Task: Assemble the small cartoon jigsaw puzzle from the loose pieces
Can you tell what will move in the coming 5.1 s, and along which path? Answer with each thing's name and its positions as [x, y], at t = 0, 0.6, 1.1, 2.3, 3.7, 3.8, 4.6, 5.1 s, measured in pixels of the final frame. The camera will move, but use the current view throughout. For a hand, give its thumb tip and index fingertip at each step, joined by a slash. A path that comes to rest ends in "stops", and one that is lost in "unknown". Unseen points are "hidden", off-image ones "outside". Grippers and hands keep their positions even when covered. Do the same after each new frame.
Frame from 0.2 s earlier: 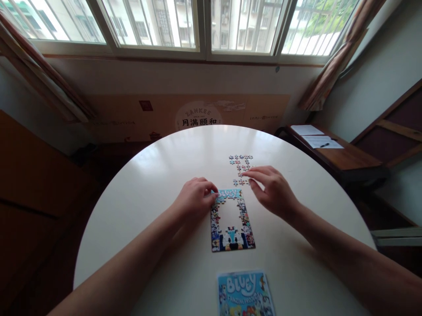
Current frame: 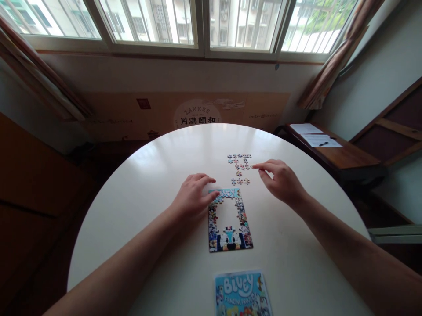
light blue jigsaw piece: [231, 162] [231, 162] [231, 162] [231, 162] [229, 172] [229, 174] [221, 199] [221, 199]
left hand: [218, 192]/[215, 184] [222, 196]/[216, 181] [216, 187]/[214, 181] [213, 189]/[212, 185] [212, 193]/[211, 186] [212, 193]/[211, 186] [214, 196]/[220, 198] [214, 198]/[222, 201]
right hand: [261, 171]/[252, 169] [234, 192]/[229, 182] [241, 180]/[235, 175] [229, 183]/[227, 182] [232, 178]/[232, 174] [232, 178]/[232, 175] [229, 199]/[223, 198] [227, 201]/[225, 199]

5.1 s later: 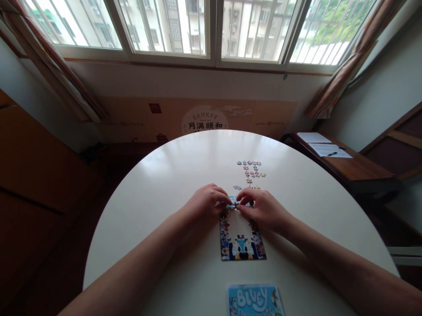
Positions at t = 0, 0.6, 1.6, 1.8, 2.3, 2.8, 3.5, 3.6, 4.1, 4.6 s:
pale blue and white jigsaw piece: [237, 187] [237, 187] [237, 187] [237, 187] [237, 187] [246, 190] [245, 199] [246, 198] [246, 201] [243, 201]
left hand: [225, 204]/[233, 207] [225, 204]/[235, 207] [223, 205]/[237, 209] [224, 200]/[236, 205] [221, 191]/[230, 196] [222, 192]/[233, 194] [233, 200]/[239, 195] [238, 204]/[241, 197] [243, 208]/[245, 205] [240, 202]/[240, 200]
right hand: [239, 208]/[236, 205] [242, 205]/[239, 204] [246, 191]/[240, 189] [245, 188]/[239, 184] [248, 188]/[247, 188] [249, 190]/[248, 190] [247, 202]/[247, 196] [248, 206]/[248, 197] [248, 207]/[247, 199] [246, 210]/[237, 196]

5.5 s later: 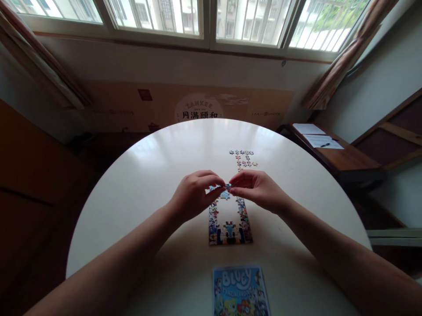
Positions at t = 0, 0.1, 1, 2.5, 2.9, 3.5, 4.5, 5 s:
pale blue and white jigsaw piece: [228, 186] [229, 187] [236, 192] [236, 193] [237, 194] [237, 196] [231, 194] [231, 194]
left hand: [225, 187]/[225, 188] [226, 187]/[225, 189] [222, 193]/[225, 195] [214, 196]/[231, 197] [217, 199]/[233, 197] [216, 194]/[232, 197] [210, 184]/[215, 187] [204, 183]/[208, 185]
right hand: [230, 194]/[229, 186] [231, 193]/[229, 187] [241, 194]/[238, 196] [248, 194]/[235, 197] [248, 197]/[239, 201] [251, 200]/[241, 204] [259, 239]/[269, 230] [259, 213]/[273, 209]

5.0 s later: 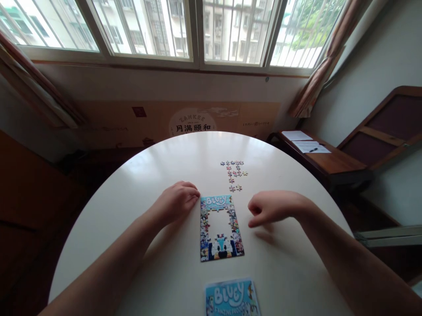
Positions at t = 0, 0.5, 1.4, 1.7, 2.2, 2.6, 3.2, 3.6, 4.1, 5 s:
yellowish jigsaw piece: [245, 174] [245, 174] [251, 179] [256, 187] [257, 189] [249, 194] [218, 206] [217, 208] [210, 216] [211, 216]
left hand: [197, 197]/[201, 200] [184, 183]/[182, 176] [182, 182]/[183, 178] [183, 183]/[184, 179] [182, 185]/[184, 180] [196, 191]/[199, 191] [219, 207]/[216, 214] [217, 204]/[212, 213] [204, 209]/[196, 211] [205, 209]/[196, 212]
right hand: [251, 225]/[264, 220] [258, 169]/[257, 170] [253, 182]/[251, 179] [258, 188]/[258, 186] [259, 193]/[261, 190] [251, 198]/[254, 196] [221, 211]/[219, 206] [220, 214]/[218, 214] [213, 218]/[213, 221] [214, 220]/[212, 219]

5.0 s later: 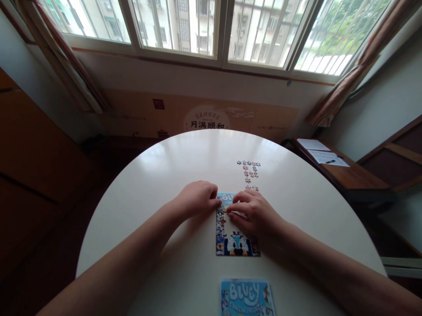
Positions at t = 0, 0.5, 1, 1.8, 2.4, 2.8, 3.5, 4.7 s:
dark blue jigsaw piece: [239, 162] [239, 162] [239, 162] [239, 162] [238, 162] [237, 164] [236, 176] [249, 202]
left hand: [221, 202]/[211, 204] [225, 199]/[217, 195] unknown
right hand: [230, 214]/[227, 214] [256, 189]/[247, 186] [274, 171]/[268, 167] [238, 163]/[237, 161] [240, 165]/[240, 162] [239, 167]/[238, 164] [239, 181]/[239, 179] [262, 204]/[260, 197]

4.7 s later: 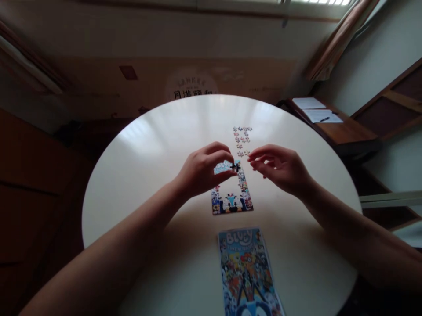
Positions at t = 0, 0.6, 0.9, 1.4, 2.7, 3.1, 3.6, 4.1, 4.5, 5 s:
dark blue jigsaw piece: [236, 167] [238, 174] [238, 174] [239, 176] [240, 181] [242, 187] [241, 193] [236, 196] stops
left hand: [236, 175]/[231, 167] [241, 179]/[235, 171] [241, 180]/[235, 171] [236, 180]/[240, 175] [238, 187]/[239, 182] [238, 188]/[234, 185] [226, 190]/[212, 186] [227, 195]/[213, 191] stops
right hand: [250, 167]/[248, 161] [245, 177]/[242, 175] [244, 179]/[243, 176] [244, 181]/[244, 177] [245, 187]/[243, 182] [248, 190]/[246, 186] [247, 199]/[243, 199] [243, 200]/[240, 201] stops

